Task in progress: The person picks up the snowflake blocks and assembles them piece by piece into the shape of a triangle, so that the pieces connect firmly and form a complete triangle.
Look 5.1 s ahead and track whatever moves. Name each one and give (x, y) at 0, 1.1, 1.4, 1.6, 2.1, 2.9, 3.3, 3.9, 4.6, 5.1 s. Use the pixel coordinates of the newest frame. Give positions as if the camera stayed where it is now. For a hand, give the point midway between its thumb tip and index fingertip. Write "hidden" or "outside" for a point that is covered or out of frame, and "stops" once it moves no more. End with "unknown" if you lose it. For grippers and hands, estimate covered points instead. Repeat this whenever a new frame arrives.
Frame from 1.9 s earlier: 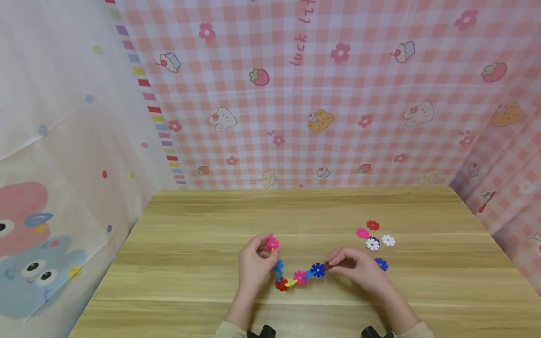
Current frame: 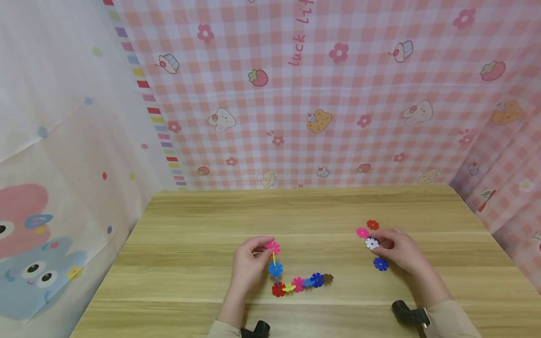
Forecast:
white snowflake block: (372, 243) (335, 248) (309, 247) (298, 247) (287, 246) (287, 248) (287, 247) (283, 248) stops
left hand: (271, 241) (272, 241) (272, 240) (272, 240) (273, 240) (276, 241) stops
right hand: (365, 239) (330, 244) (307, 243) (296, 242) (285, 241) (285, 244) (289, 241) (297, 238) (362, 236) (376, 234)

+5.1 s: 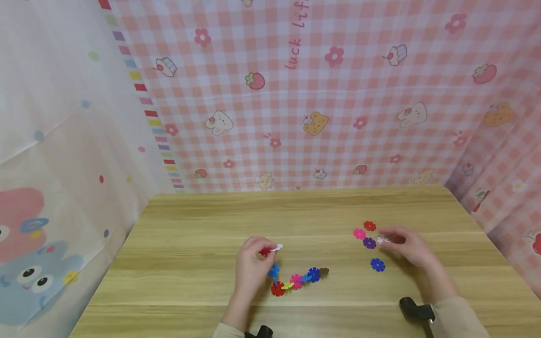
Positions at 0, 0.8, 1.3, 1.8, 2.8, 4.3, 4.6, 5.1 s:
white snowflake block: (382, 241) (384, 243) (380, 243) (324, 247) (291, 247) stops
left hand: (276, 245) (278, 246) (278, 246) (278, 246) (280, 247) (290, 244) stops
right hand: (373, 235) (377, 241) (374, 239) (325, 243) (292, 240) (293, 240) (313, 239) (361, 240)

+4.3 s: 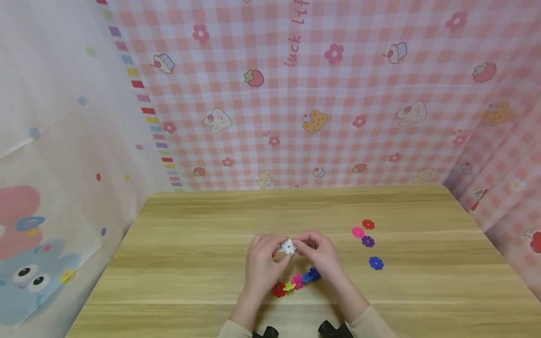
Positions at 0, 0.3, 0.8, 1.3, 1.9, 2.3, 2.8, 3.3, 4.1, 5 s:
purple snowflake block: (368, 241) (368, 241) (368, 241) (368, 241) (370, 242) (372, 246) (344, 245) (311, 249) (305, 247) (305, 247)
right hand: (292, 238) (312, 238) (360, 238) (364, 238) (364, 238) (367, 238) (342, 240) (311, 244) (306, 244) (305, 244)

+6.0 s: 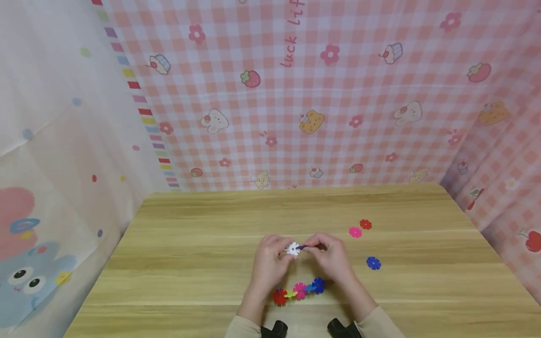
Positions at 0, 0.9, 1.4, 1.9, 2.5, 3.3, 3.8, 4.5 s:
red snowflake block: (365, 224) (365, 224) (365, 224) (365, 224) (366, 223) (370, 227) (368, 233) (317, 244)
right hand: (302, 244) (303, 240) (321, 234) (358, 220) (358, 220) (364, 226) (362, 228) (315, 237)

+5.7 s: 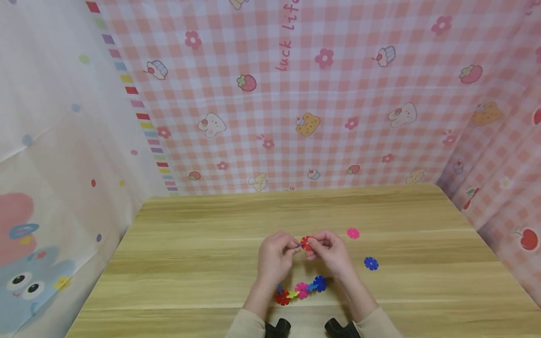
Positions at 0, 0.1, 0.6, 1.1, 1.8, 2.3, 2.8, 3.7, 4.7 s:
pink snowflake block: (353, 233) (353, 233) (353, 233) (353, 233) (353, 233) (353, 232) (354, 234) (343, 239) (314, 242)
right hand: (306, 237) (307, 237) (308, 237) (317, 233) (349, 226) (348, 227) (347, 230) (337, 233) (311, 238)

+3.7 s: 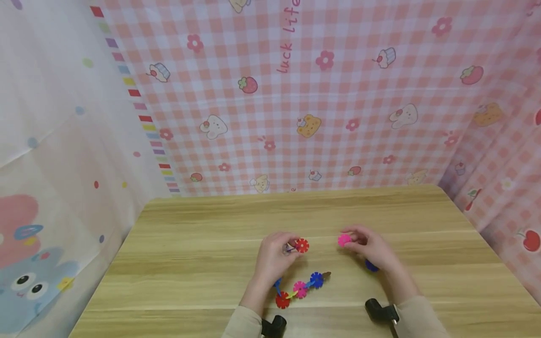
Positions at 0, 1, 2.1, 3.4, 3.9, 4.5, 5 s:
multicolored snowflake block chain: (282, 300) (281, 300) (283, 300) (283, 304) (292, 291) (300, 285) (306, 286)
red snowflake block: (302, 245) (304, 246) (300, 245) (288, 241) (282, 230) (280, 228) (284, 231)
pink snowflake block: (344, 240) (315, 243) (312, 240) (296, 239) (289, 224) stops
blue snowflake block: (371, 266) (371, 266) (371, 266) (371, 266) (371, 266) (374, 262) (358, 252)
left hand: (299, 243) (302, 243) (300, 242) (293, 239) (285, 225) stops
right hand: (338, 235) (312, 239) (310, 237) (338, 235) (363, 253) (366, 258) (353, 243)

